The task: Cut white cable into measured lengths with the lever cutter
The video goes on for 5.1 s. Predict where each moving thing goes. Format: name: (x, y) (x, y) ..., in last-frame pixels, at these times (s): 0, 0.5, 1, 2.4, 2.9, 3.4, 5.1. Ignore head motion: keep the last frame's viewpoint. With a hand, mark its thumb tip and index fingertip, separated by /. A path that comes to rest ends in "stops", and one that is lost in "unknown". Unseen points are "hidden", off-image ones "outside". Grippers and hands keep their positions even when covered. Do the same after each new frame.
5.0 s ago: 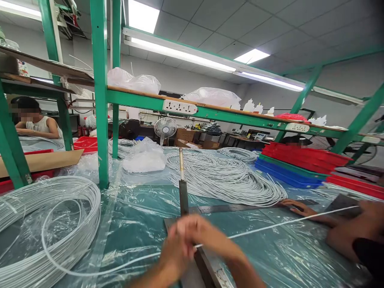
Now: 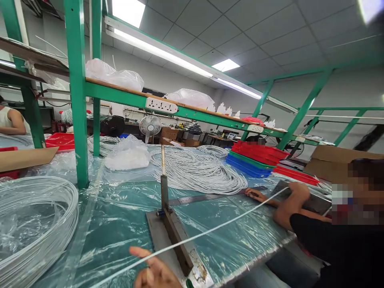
white cable: (157, 253) (129, 261) (144, 246) (156, 241) (158, 242) (160, 235) (167, 243)
cutter lever with brass handle: (164, 174) (164, 174) (164, 174) hidden hidden (204, 219) (163, 172)
right hand: (147, 269)/(128, 253) (111, 255)/outside (161, 229)/(150, 234) unknown

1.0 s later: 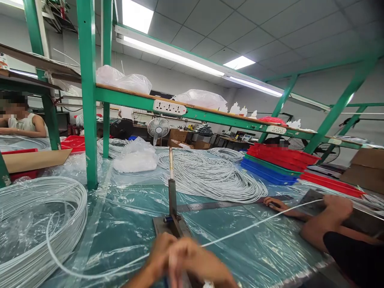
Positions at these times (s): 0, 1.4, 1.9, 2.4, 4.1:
white cable: (150, 254) (163, 250) (165, 251) (166, 244) (174, 254)
cutter lever with brass handle: (172, 178) hidden hidden (216, 232) (171, 177)
left hand: (181, 247)/(180, 256) (180, 244)/(175, 248) (180, 244)/(174, 250) (169, 242)/(160, 252) (176, 269)/(178, 250)

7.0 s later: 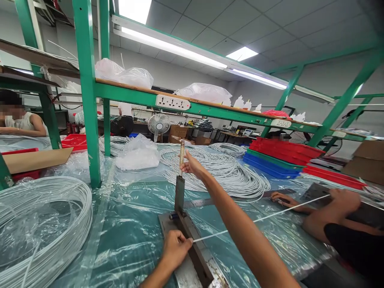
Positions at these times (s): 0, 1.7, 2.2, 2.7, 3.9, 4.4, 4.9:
white cable: (189, 242) (165, 241) (156, 241) (140, 216) (130, 261) (161, 258) (185, 256)
cutter lever with brass handle: (181, 174) (225, 231) (181, 172) (177, 174) stops
left hand: (189, 239)/(187, 247) (171, 237)/(166, 247) (160, 238)/(157, 248) (145, 217)/(148, 221) (120, 268)/(120, 255) unknown
right hand: (187, 150)/(178, 157) (278, 218)/(229, 214) (189, 146)/(179, 153) (178, 232)/(170, 232) (278, 229)/(273, 230) unknown

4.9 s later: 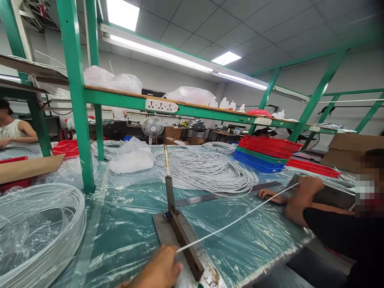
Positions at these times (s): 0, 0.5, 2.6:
white cable: (177, 251) (178, 240) (162, 243)
left hand: (177, 263)/(178, 250) (178, 238)/(183, 240) (167, 240)/(163, 251)

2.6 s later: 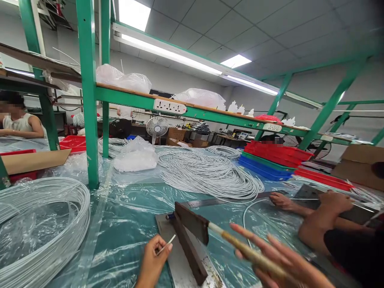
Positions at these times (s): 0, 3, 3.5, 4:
white cable: (166, 244) hidden (167, 248) (183, 246)

